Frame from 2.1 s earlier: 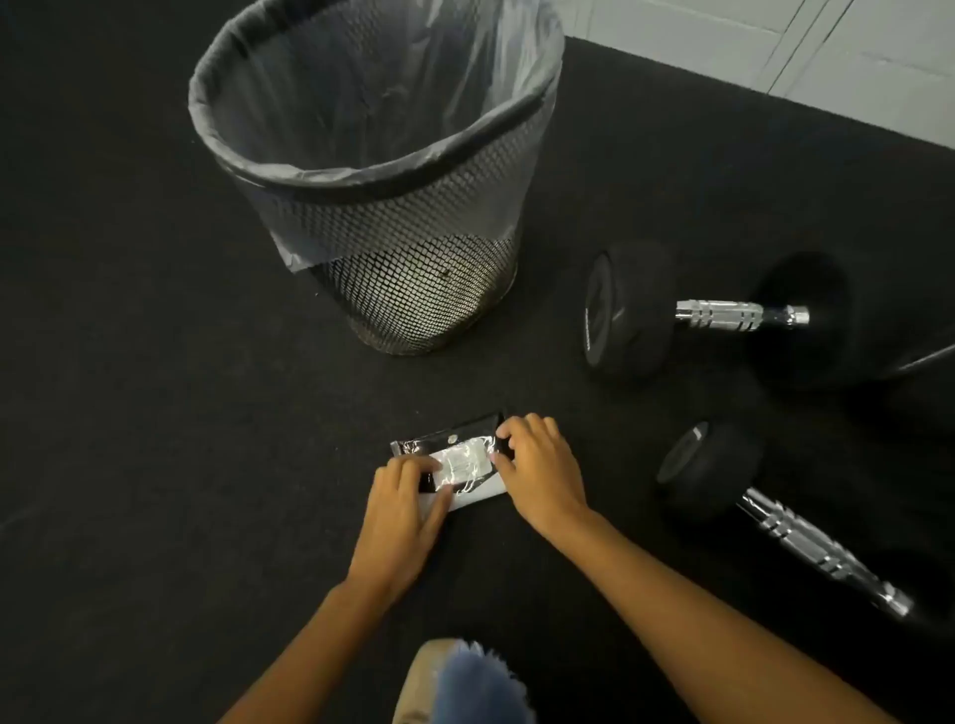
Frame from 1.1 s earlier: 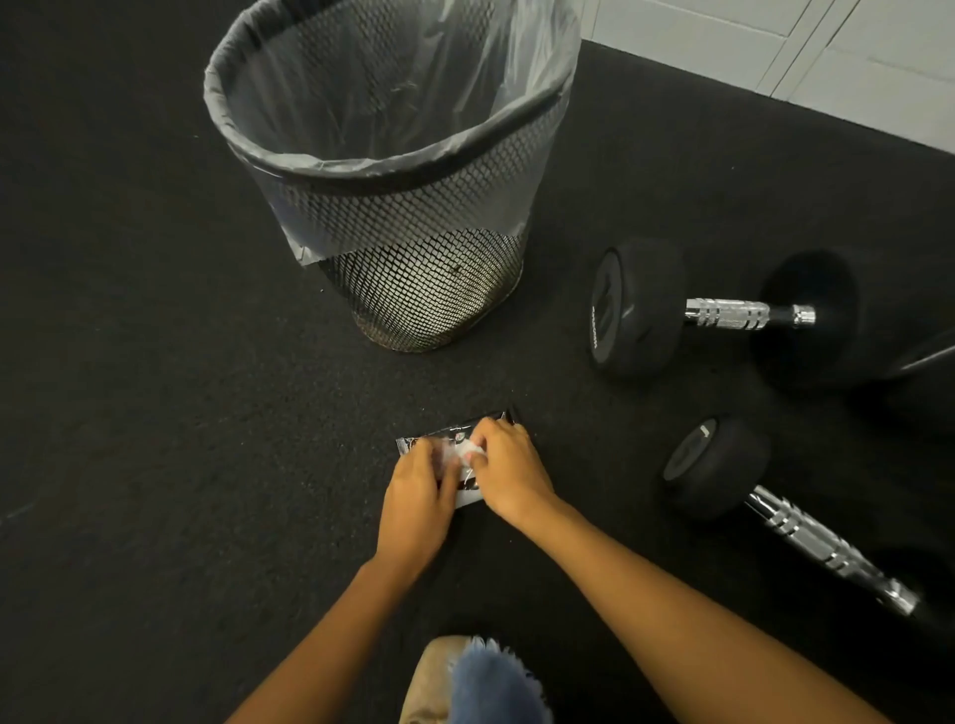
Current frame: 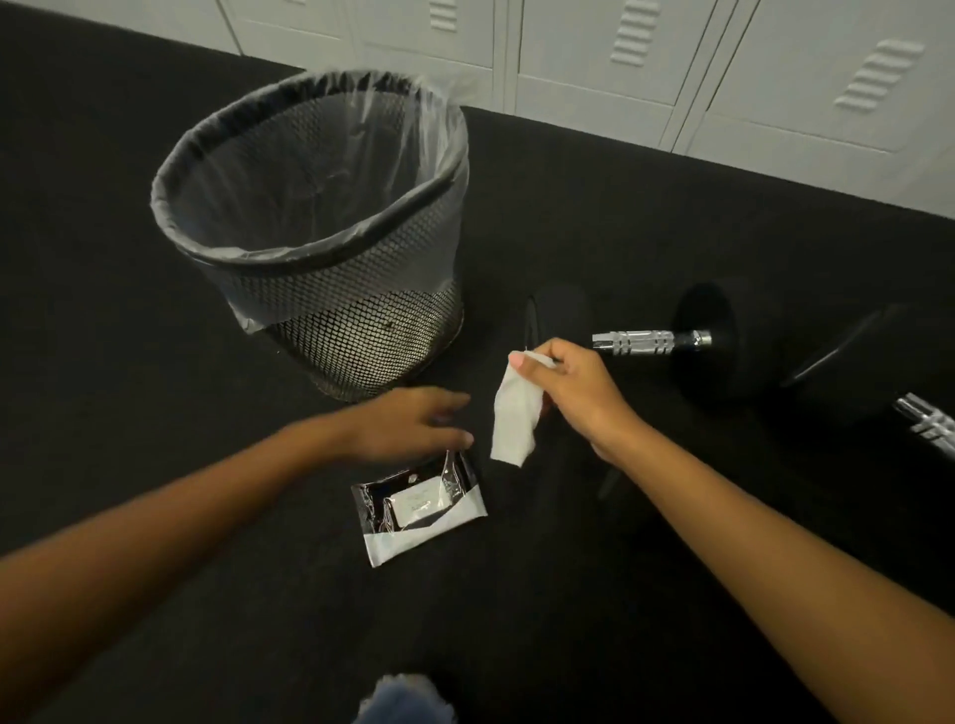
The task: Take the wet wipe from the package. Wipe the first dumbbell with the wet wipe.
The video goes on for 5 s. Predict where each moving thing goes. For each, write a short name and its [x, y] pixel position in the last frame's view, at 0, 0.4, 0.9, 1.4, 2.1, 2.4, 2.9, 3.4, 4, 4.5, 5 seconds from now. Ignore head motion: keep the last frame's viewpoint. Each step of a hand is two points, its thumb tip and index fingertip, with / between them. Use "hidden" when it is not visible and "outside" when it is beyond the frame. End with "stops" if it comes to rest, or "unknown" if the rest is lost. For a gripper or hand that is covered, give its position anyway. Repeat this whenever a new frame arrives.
white wet wipe: [518, 408] [594, 344] [636, 349] [662, 318] [597, 337] [597, 325] [596, 345] [593, 345] [586, 343] stops
left hand: [472, 438]/[473, 391] [619, 359]/[612, 361] [642, 380]/[648, 375] [584, 264]/[593, 249] [571, 267]/[570, 280] [578, 276]/[574, 274] stops
right hand: [512, 354]/[520, 372] [612, 292]/[616, 296] [656, 313]/[642, 328] [687, 281]/[675, 281] [586, 317]/[592, 290] [589, 341]/[584, 328] [596, 341]/[580, 305] [588, 323]/[578, 315] [583, 319]/[581, 335] [587, 322]/[581, 337] [585, 323]/[582, 343]

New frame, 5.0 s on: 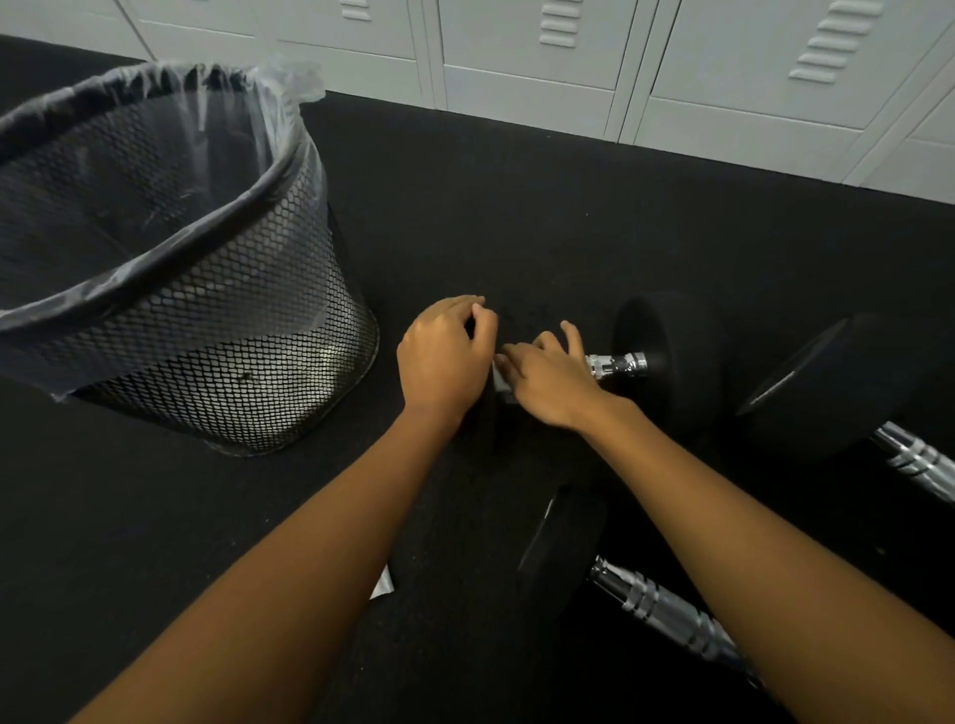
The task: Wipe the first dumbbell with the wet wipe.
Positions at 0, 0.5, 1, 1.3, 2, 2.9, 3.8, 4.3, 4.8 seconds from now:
white wet wipe: [504, 379] [509, 382] [513, 380] [515, 371] [504, 371] [522, 365] [514, 374] stops
right hand: [500, 352]/[504, 373] [498, 353]/[503, 372] [497, 368]/[495, 345] [523, 394]/[508, 363] [523, 397]/[503, 369] [531, 390]/[523, 365] [510, 341]/[518, 362] [509, 339]/[520, 368] [515, 345]/[521, 364]

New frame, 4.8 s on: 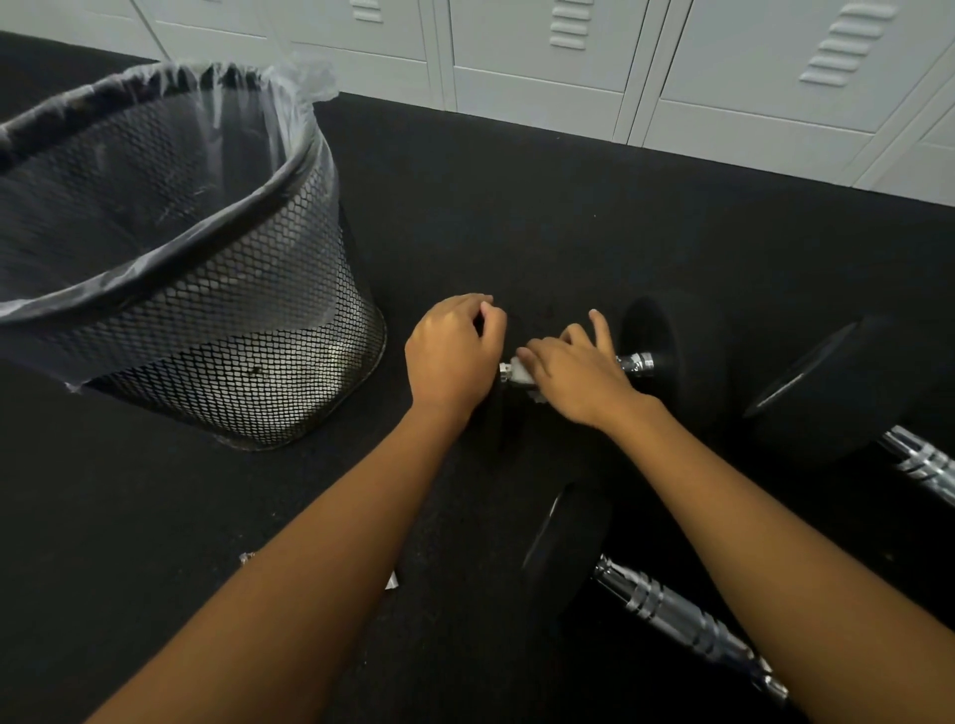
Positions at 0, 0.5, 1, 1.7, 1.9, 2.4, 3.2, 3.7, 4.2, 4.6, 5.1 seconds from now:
right hand: [522, 344]/[527, 363] [511, 370]/[503, 349] [523, 385]/[511, 352] [545, 386]/[532, 375] [537, 360]/[532, 351] [539, 345]/[531, 343] [515, 353]/[506, 355] [517, 347]/[506, 353] [510, 356]/[498, 357] [521, 390]/[510, 366] [548, 382]/[532, 371]

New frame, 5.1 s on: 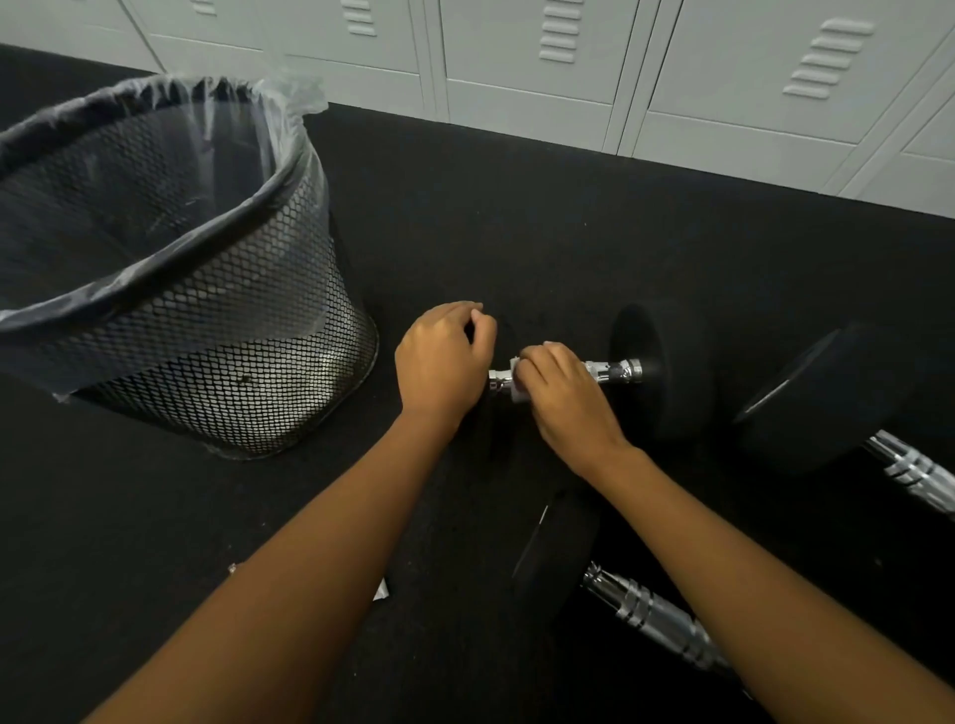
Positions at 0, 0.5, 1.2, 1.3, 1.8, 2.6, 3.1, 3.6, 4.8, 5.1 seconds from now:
white wet wipe: [519, 379] [530, 383] [517, 374] [512, 387] [509, 384] [503, 384] [503, 386] [523, 380] [554, 398] [556, 392]
left hand: [475, 307]/[478, 305] [475, 310]/[477, 305] [477, 311]/[481, 306] [477, 308]/[480, 301] [477, 309]/[481, 303] [475, 310]/[479, 303] [476, 311]/[480, 303] [475, 310]/[479, 305] [542, 372]/[520, 390] [546, 372]/[543, 362]
right hand: [538, 389]/[522, 379] [532, 364]/[525, 357] [515, 354]/[510, 358] [505, 365]/[507, 369] [503, 356]/[496, 361] [495, 367]/[501, 362] [521, 400]/[509, 378] [543, 393]/[528, 375] [556, 368]/[537, 328] [642, 296]/[634, 283]

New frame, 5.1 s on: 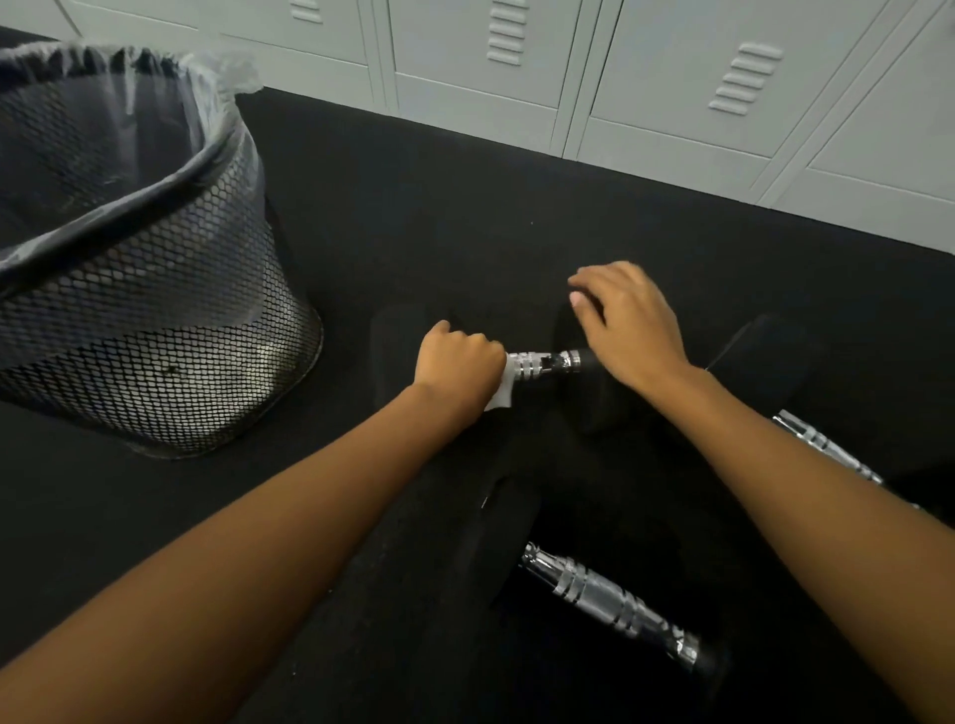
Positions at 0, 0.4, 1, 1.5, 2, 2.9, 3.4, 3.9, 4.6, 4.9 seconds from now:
white wet wipe: [500, 382] [505, 374] [524, 371] [528, 371] [517, 364] [531, 367] [525, 371] [530, 368] [535, 372] [539, 359]
left hand: [490, 363]/[488, 353] [494, 366]/[496, 351] [507, 358]/[508, 348] [511, 352]/[508, 349] [495, 341]/[501, 343] [516, 348]/[523, 345] [514, 355]/[513, 356] [535, 369]/[527, 361] [534, 359]/[535, 353] [532, 335]/[530, 342]
right hand: [579, 289]/[573, 277] [598, 287]/[577, 286] [598, 295]/[580, 288] stops

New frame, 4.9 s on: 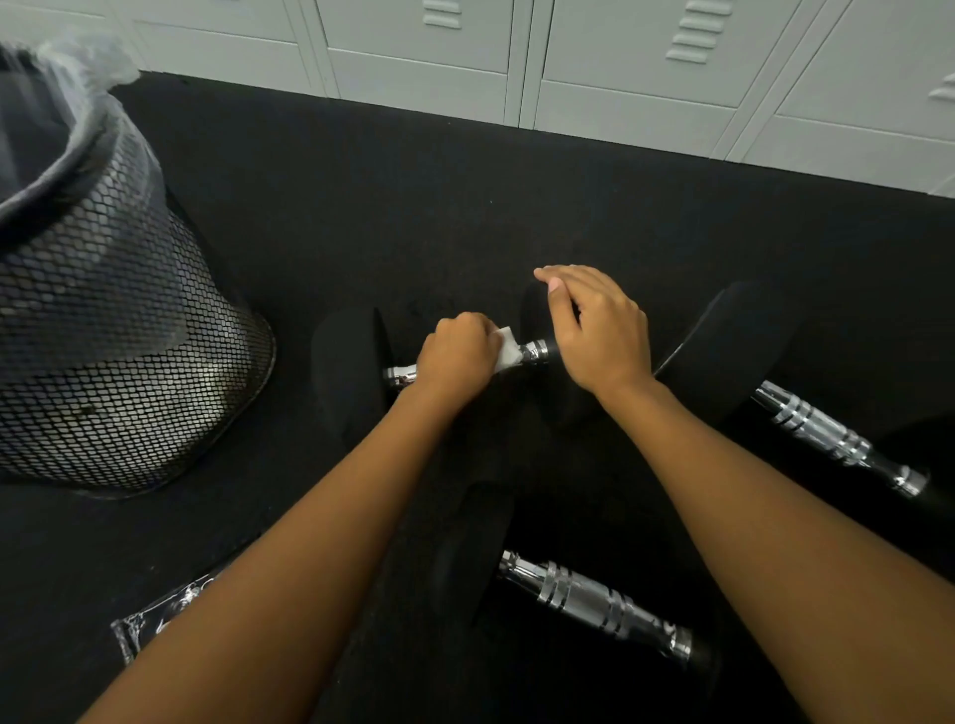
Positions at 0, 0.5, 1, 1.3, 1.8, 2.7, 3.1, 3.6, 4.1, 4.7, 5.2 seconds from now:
white wet wipe: [504, 351] [504, 355] [506, 359] [523, 358] [531, 356] [533, 359] [523, 354] [521, 356] [524, 357] [517, 365] [530, 357]
left hand: [494, 326]/[494, 333] [497, 327]/[496, 338] [503, 328]/[493, 355] [524, 326]/[511, 351] [529, 329]/[518, 355] [518, 380]/[532, 352] [516, 368]/[524, 357] [519, 363]/[517, 354] [521, 368]/[518, 350] [512, 329]/[498, 357] [525, 338]/[515, 346]

